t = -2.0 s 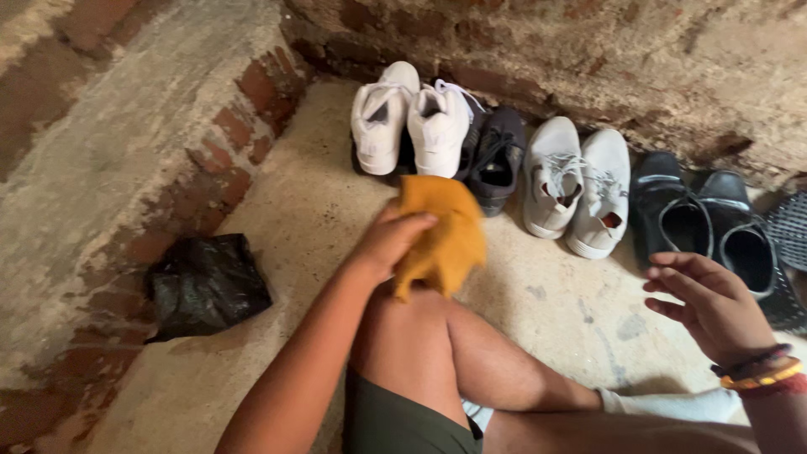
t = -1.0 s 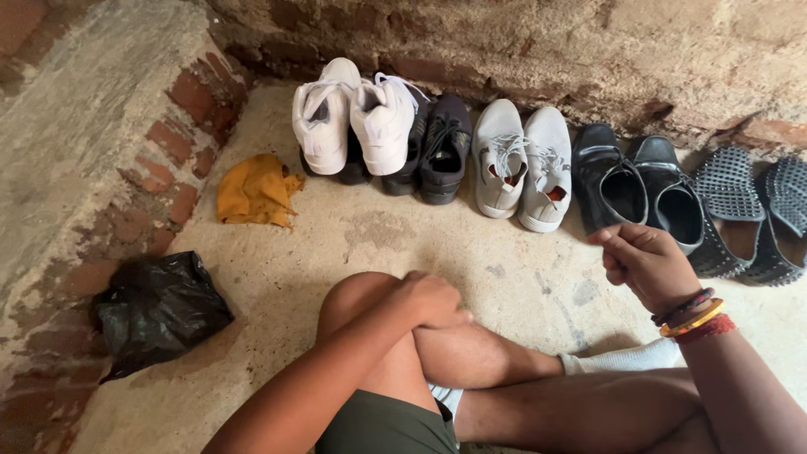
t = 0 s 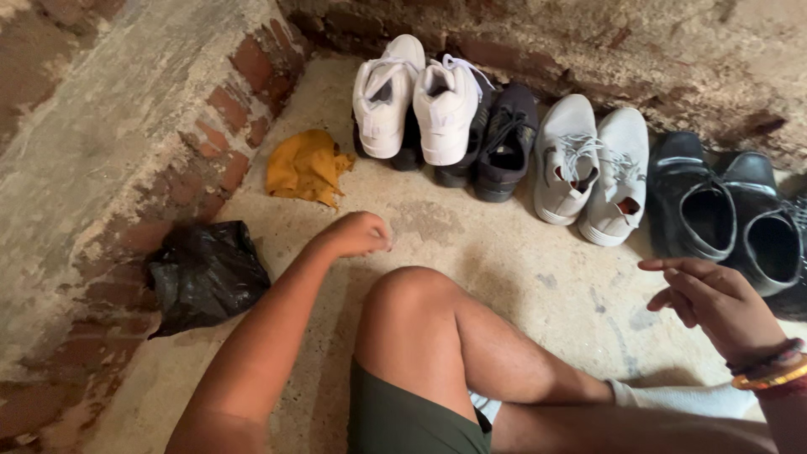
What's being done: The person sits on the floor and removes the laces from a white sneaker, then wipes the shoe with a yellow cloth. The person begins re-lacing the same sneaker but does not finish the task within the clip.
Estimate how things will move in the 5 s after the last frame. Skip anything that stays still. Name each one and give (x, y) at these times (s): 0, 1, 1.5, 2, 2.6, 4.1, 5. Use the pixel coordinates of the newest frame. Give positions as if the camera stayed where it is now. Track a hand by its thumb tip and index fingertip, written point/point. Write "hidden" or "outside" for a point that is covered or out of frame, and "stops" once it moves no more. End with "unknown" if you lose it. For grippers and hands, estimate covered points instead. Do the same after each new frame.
yellow cloth: (306, 166) (304, 151) (597, 242) (655, 296) (654, 261) (648, 252) (698, 236)
left hand: (385, 245)/(382, 243) (274, 158)/(268, 160) (510, 195)/(520, 204) (575, 240)/(570, 212) (625, 256)/(621, 252) (594, 196)/(577, 191) (533, 185)/(531, 179)
right hand: (671, 272)/(645, 269) (654, 263)/(636, 264) (654, 279)/(640, 242) (641, 272)/(629, 256) (630, 279)/(635, 234) (730, 230)/(729, 225) outside

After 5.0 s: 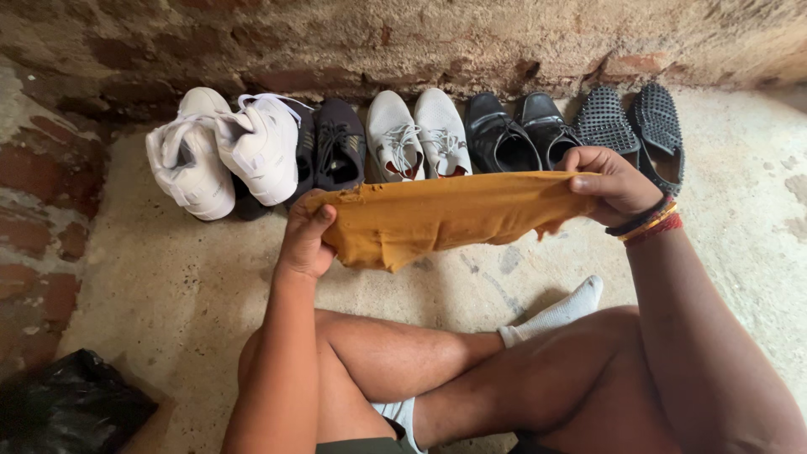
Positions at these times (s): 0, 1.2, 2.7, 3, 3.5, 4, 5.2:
yellow cloth: (448, 214) (448, 272) (445, 237) (433, 237) (499, 274) (447, 256) (451, 223)
left hand: (330, 211)/(331, 204) (453, 260)/(435, 242) (420, 234)/(435, 216) (404, 230)/(414, 210) (438, 260)/(441, 204) (403, 237)/(428, 228) (410, 244)/(408, 214)
right hand: (575, 179)/(573, 177) (456, 255)/(438, 228) (512, 177)/(475, 186) (485, 211)/(482, 161) (492, 263)/(447, 221) (494, 229)/(465, 231) (499, 210)/(487, 184)

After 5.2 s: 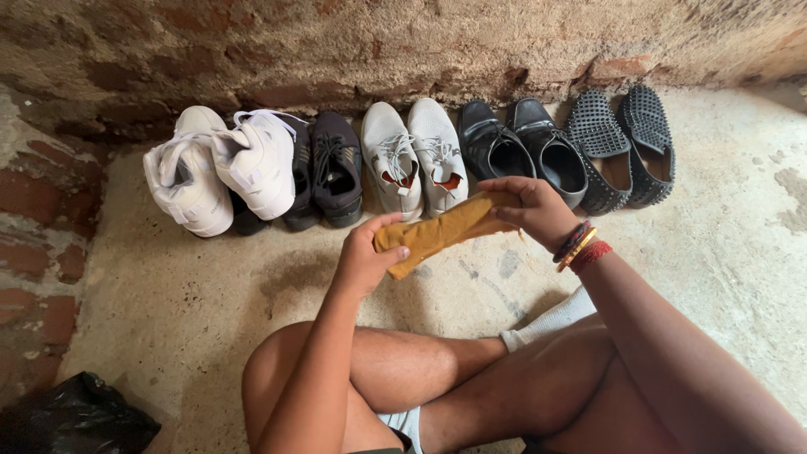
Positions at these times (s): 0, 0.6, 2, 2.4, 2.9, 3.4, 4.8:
yellow cloth: (445, 228) (446, 240) (458, 278) (532, 254) (556, 247) hidden (569, 269)
white high-top sneaker: (258, 164) (258, 164) (242, 168) (350, 184) (445, 291) (437, 284) (439, 287)
left hand: (406, 251)/(402, 221) (407, 235)/(401, 241) (258, 191)/(224, 172) (295, 265)/(276, 250) (358, 289)/(375, 273) (352, 272)/(374, 249) (371, 258)/(372, 256)
right hand: (493, 214)/(478, 188) (484, 206)/(488, 206) (468, 252)/(472, 242) (513, 241)/(526, 227) (539, 234)/(541, 226) (542, 226)/(541, 217) (508, 248)/(512, 250)

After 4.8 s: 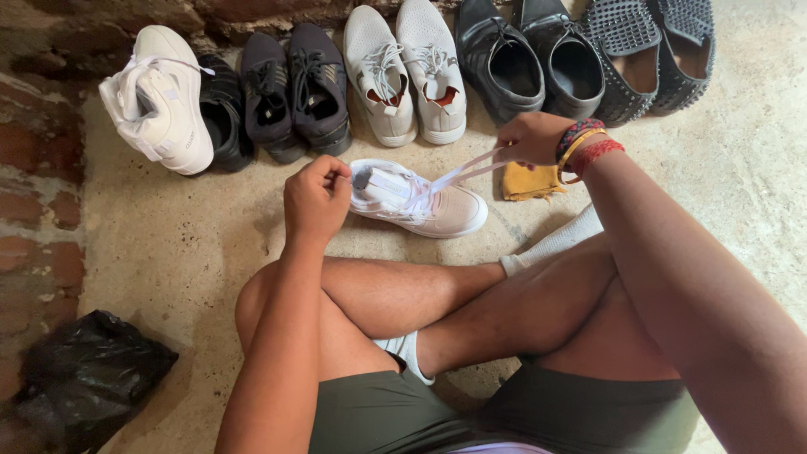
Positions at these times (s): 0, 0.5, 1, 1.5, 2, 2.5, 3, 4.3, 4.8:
left hand: (344, 176)/(346, 173) (376, 182)/(368, 165) (388, 187)/(386, 174) (385, 192)/(401, 175) (382, 183)/(383, 167) (384, 201)/(387, 191) (384, 216)/(381, 199) stops
right hand: (498, 157)/(504, 160) (458, 179)/(453, 173) (404, 178)/(407, 164) (415, 178)/(410, 168) (413, 176)/(411, 167) (455, 183)/(450, 183) (409, 212)/(396, 201) (398, 208)/(392, 200) (401, 200)/(399, 192)

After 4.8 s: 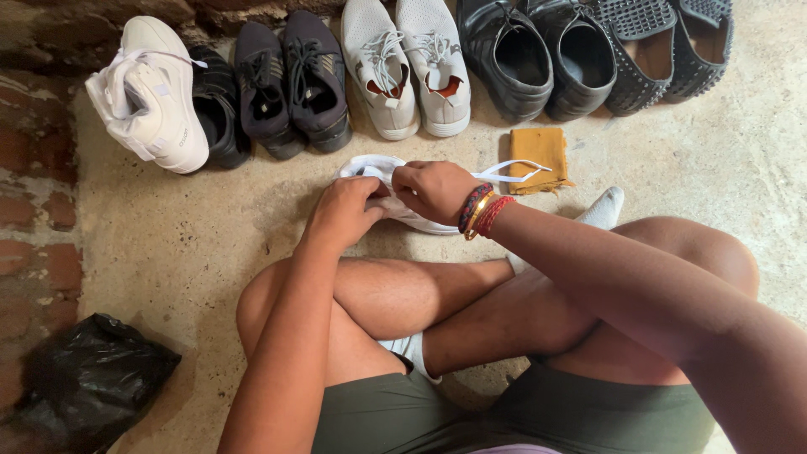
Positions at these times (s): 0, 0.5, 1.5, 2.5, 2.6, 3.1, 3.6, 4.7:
left hand: (384, 212)/(380, 194) (385, 214)/(382, 194) (384, 211)/(384, 194) (386, 208)/(394, 193) (386, 209)/(393, 192) (390, 206)/(389, 186) (395, 197)/(392, 185) (358, 188)/(348, 187)
right hand: (402, 196)/(400, 188) (397, 213)/(398, 203) (397, 213)/(403, 205) (400, 217)/(407, 217) (407, 210)/(411, 220) (407, 195)/(403, 190) (407, 192)/(404, 193) outside

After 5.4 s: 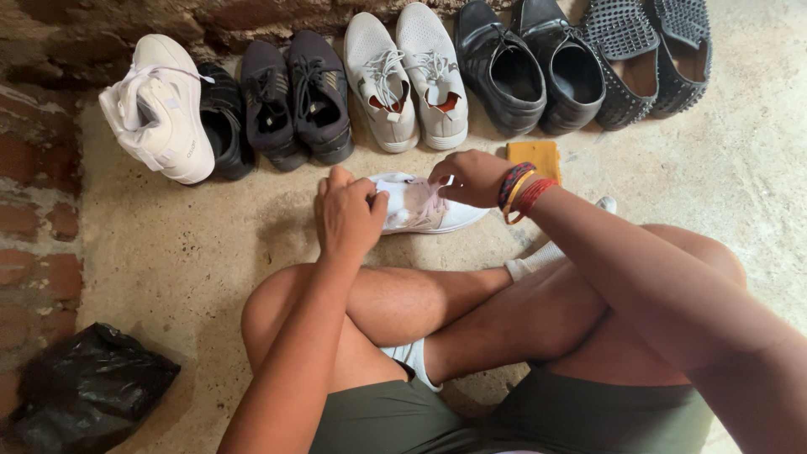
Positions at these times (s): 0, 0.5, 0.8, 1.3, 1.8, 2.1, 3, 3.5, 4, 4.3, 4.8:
left hand: (385, 196)/(373, 200) (397, 184)/(381, 163) (393, 183)/(378, 153) (383, 181)/(369, 153) (358, 193)/(368, 152) (346, 185)/(339, 167) (355, 187)/(349, 180) (359, 187)/(349, 167) (411, 202)/(389, 170) (394, 189)/(393, 161) (379, 175)/(392, 145)
right hand: (441, 194)/(434, 186) (441, 201)/(433, 196) (441, 203)/(433, 196) (438, 193)/(431, 190) (440, 195)/(435, 188) (437, 192)/(433, 187) (431, 194)/(426, 190) (526, 132)/(523, 130) (457, 189)/(452, 174) (442, 201)/(440, 187) (443, 208)/(447, 201)

